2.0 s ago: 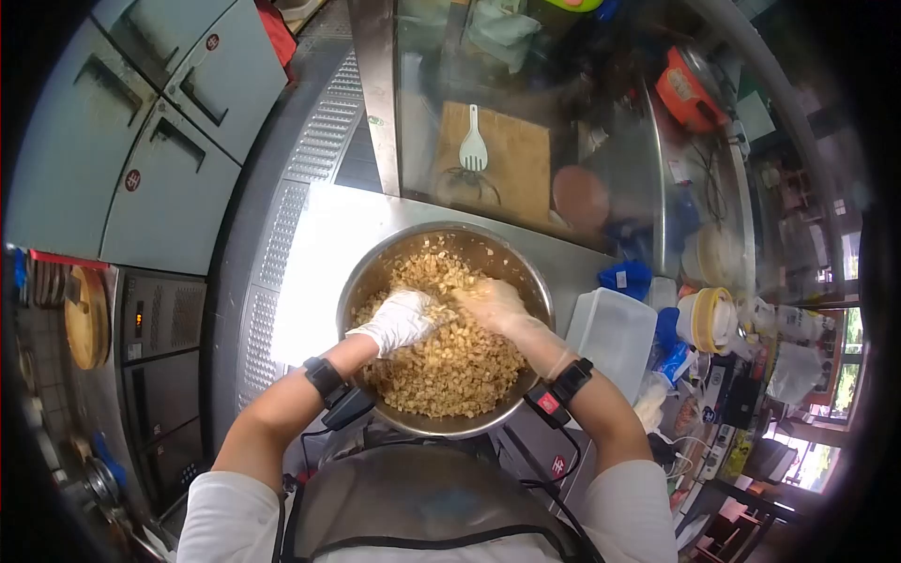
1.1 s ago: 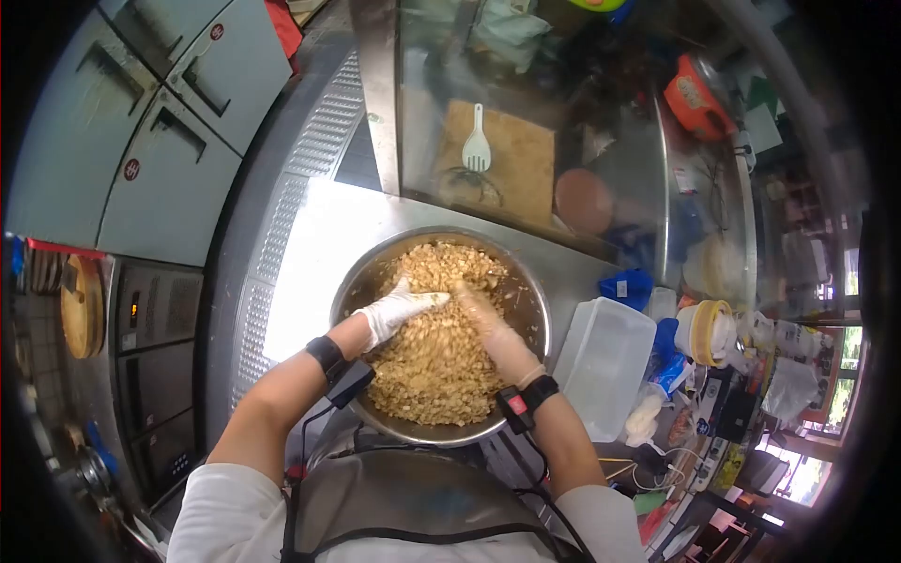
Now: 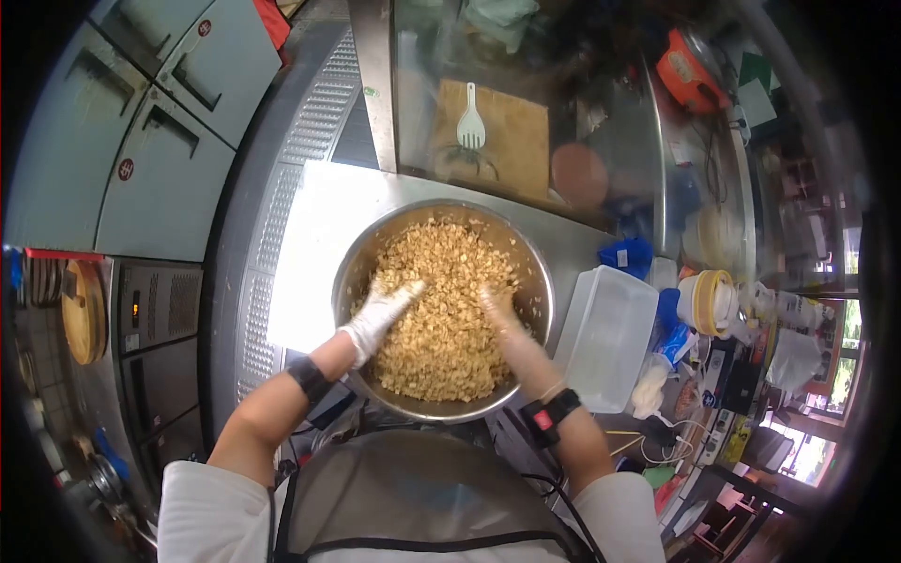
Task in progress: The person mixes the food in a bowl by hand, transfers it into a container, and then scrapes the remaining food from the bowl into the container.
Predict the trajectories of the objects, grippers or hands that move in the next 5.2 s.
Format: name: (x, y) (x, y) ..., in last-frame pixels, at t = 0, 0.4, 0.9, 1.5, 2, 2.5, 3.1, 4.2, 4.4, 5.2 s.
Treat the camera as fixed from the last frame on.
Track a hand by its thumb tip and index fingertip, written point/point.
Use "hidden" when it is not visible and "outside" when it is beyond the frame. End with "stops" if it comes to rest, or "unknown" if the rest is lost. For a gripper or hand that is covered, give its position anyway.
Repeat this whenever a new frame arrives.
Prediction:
left hand: (428, 287)/(406, 274) (434, 281)/(433, 282) (445, 290)/(446, 291) (401, 294)/(418, 283) (444, 297)/(448, 275) (412, 285)/(422, 290) (411, 306)/(401, 287) (394, 329)/(418, 316) (414, 339)/(435, 317) (425, 327)/(440, 323)
right hand: (487, 296)/(506, 286) (480, 277)/(488, 259) (467, 269)/(468, 251) (493, 289)/(477, 298) (474, 290)/(480, 268) (483, 292)/(468, 298) (506, 318)/(505, 307) (484, 315)/(457, 317) (490, 307)/(462, 303) (498, 327)/(487, 307)

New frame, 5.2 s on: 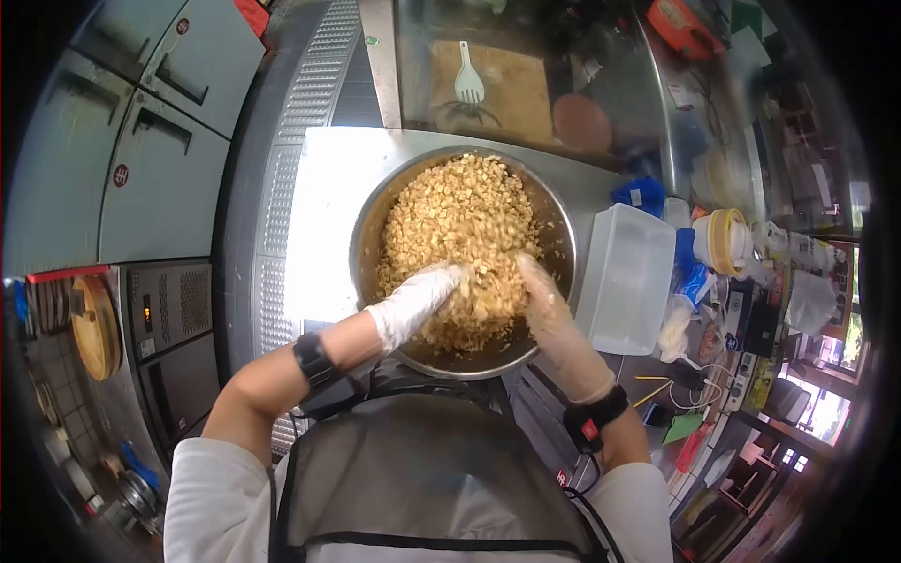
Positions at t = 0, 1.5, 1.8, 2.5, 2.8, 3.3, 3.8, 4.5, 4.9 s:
left hand: (449, 274)/(464, 269) (481, 192)/(467, 197) (466, 293)/(478, 243) (434, 290)/(451, 251) (429, 215)/(417, 193) (468, 229)/(458, 211) (462, 297)/(461, 250) (458, 190)/(453, 185) (462, 196)/(459, 184)
right hand: (525, 264)/(510, 248) (506, 193)/(492, 178) (477, 276)/(488, 219) (493, 293)/(493, 258) (488, 200)/(487, 178) (475, 227)/(467, 208) (485, 301)/(496, 291) (530, 202)/(517, 192) (497, 199)/(483, 185)

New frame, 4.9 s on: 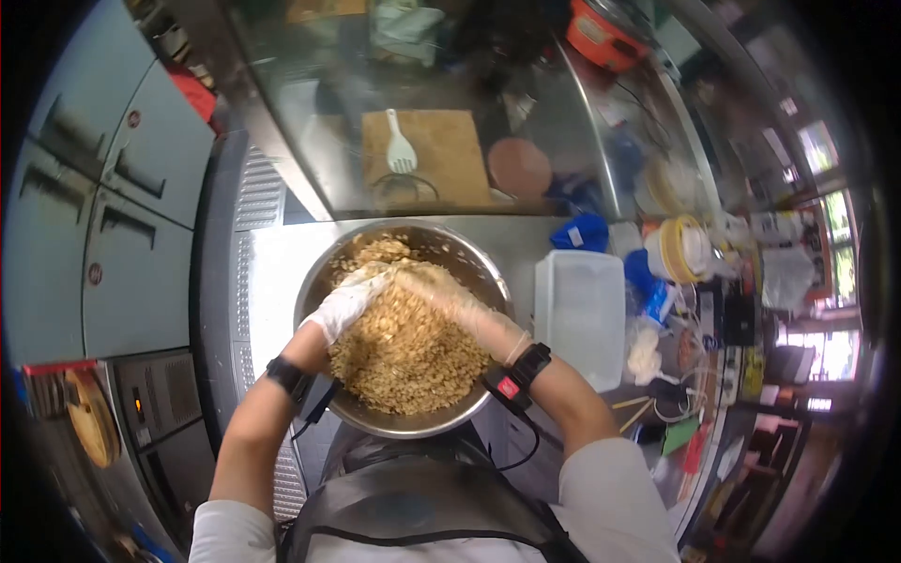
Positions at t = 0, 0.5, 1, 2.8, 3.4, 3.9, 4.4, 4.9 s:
left hand: (388, 286)/(388, 272) (392, 347)/(398, 308) (378, 267)/(380, 260) (388, 303)/(398, 307) (372, 294)/(374, 282) (365, 300)/(352, 278) (395, 322)/(383, 301) (375, 360)/(353, 322)
right hand: (407, 294)/(400, 277) (419, 363)/(424, 346) (461, 277)/(455, 274) (459, 334)/(438, 313) (412, 293)/(412, 273) (404, 295)/(406, 262) (399, 305)/(403, 284) (362, 294)/(364, 286)

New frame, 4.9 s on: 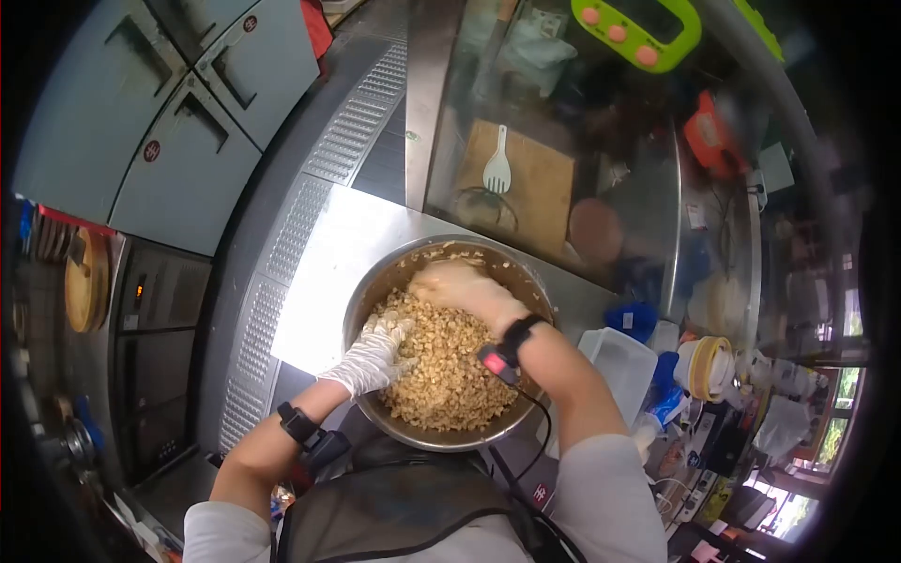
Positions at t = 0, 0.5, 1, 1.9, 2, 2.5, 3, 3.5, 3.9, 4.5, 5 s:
left hand: (415, 362)/(408, 318) (441, 336)/(438, 329) (426, 321)/(431, 308) (442, 301)/(442, 286) (461, 325)/(461, 316) (430, 346)/(430, 340) (441, 355)/(454, 331) (417, 344)/(429, 349) (444, 356)/(447, 349) (419, 350)/(439, 359) (422, 367)/(423, 359)
right hand: (426, 295)/(429, 287) (492, 352)/(491, 332) (493, 333)/(508, 306) (468, 326)/(461, 298) (452, 318)/(460, 303) (483, 368)/(482, 358) (512, 356)/(499, 318) (498, 355)/(476, 352) (508, 365)/(501, 335) (495, 364)/(464, 365) (510, 379)/(508, 370)

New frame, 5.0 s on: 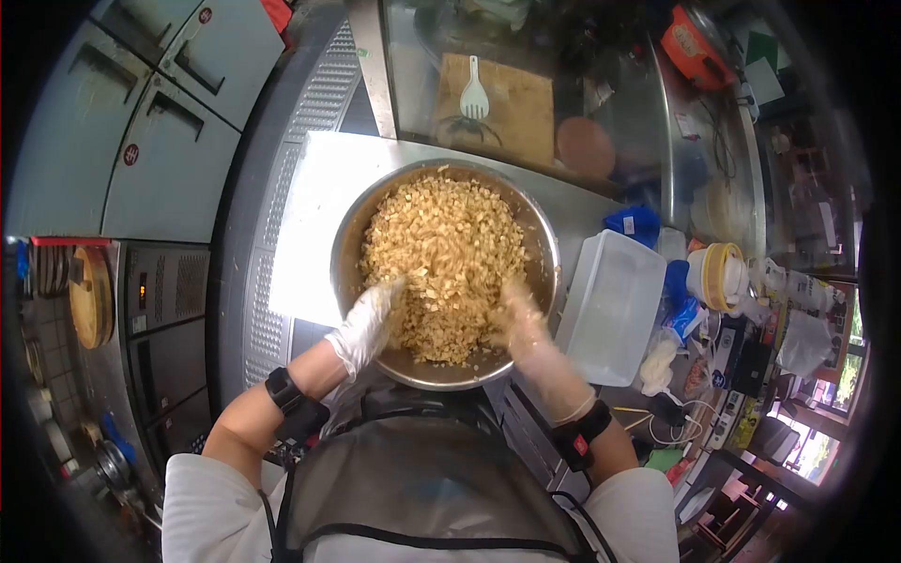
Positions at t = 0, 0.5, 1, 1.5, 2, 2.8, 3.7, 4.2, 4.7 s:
left hand: (408, 280)/(413, 279) (424, 292)/(433, 288) (404, 208)/(408, 222) (436, 256)/(434, 236) (396, 206)/(403, 210) (419, 245)/(418, 208) (442, 254)/(452, 248) (462, 269)/(466, 250) (450, 243)/(457, 239)
right hand: (506, 285)/(506, 281) (498, 285)/(492, 270) (495, 269)/(489, 237) (475, 263)/(470, 232) (451, 196)/(437, 188) (503, 287)/(510, 253) (474, 252)/(483, 245) (453, 237)/(459, 236) (502, 251)/(476, 231)

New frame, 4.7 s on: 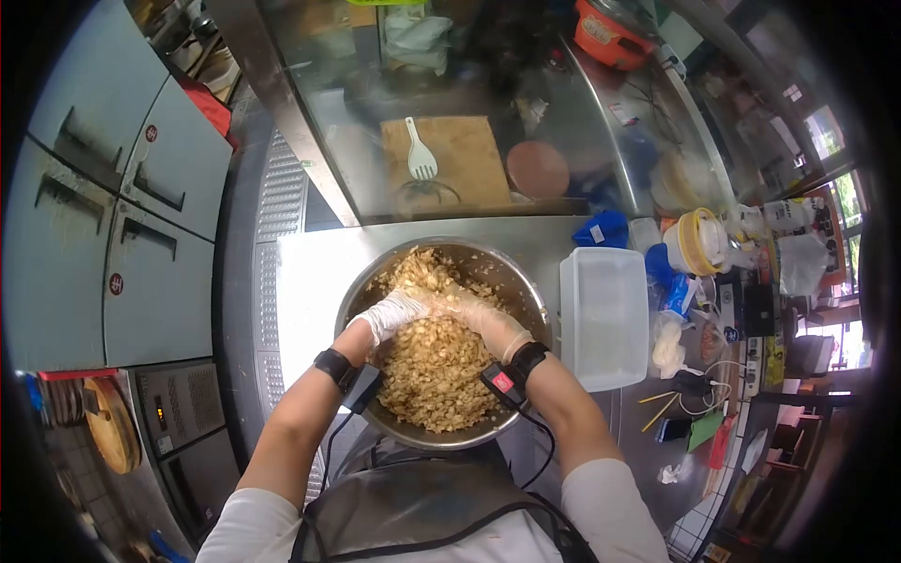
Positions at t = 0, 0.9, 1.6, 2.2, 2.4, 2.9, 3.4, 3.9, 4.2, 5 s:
left hand: (435, 311)/(441, 305) (432, 316)/(430, 312) (421, 323)/(412, 312) (414, 323)/(416, 314) (423, 337)/(418, 330) (436, 341)/(424, 325) (456, 345)/(454, 340) (453, 358)/(445, 356) (436, 361)/(428, 349) (443, 377)/(438, 372)
right hand: (485, 302)/(456, 291) (455, 303)/(459, 291) (462, 322)/(469, 304) (472, 312)/(486, 301) (473, 337)/(479, 329) (483, 326)/(491, 310) (451, 330)/(453, 323) (439, 342)/(450, 338) (461, 344)/(477, 320) (460, 373)/(471, 358)

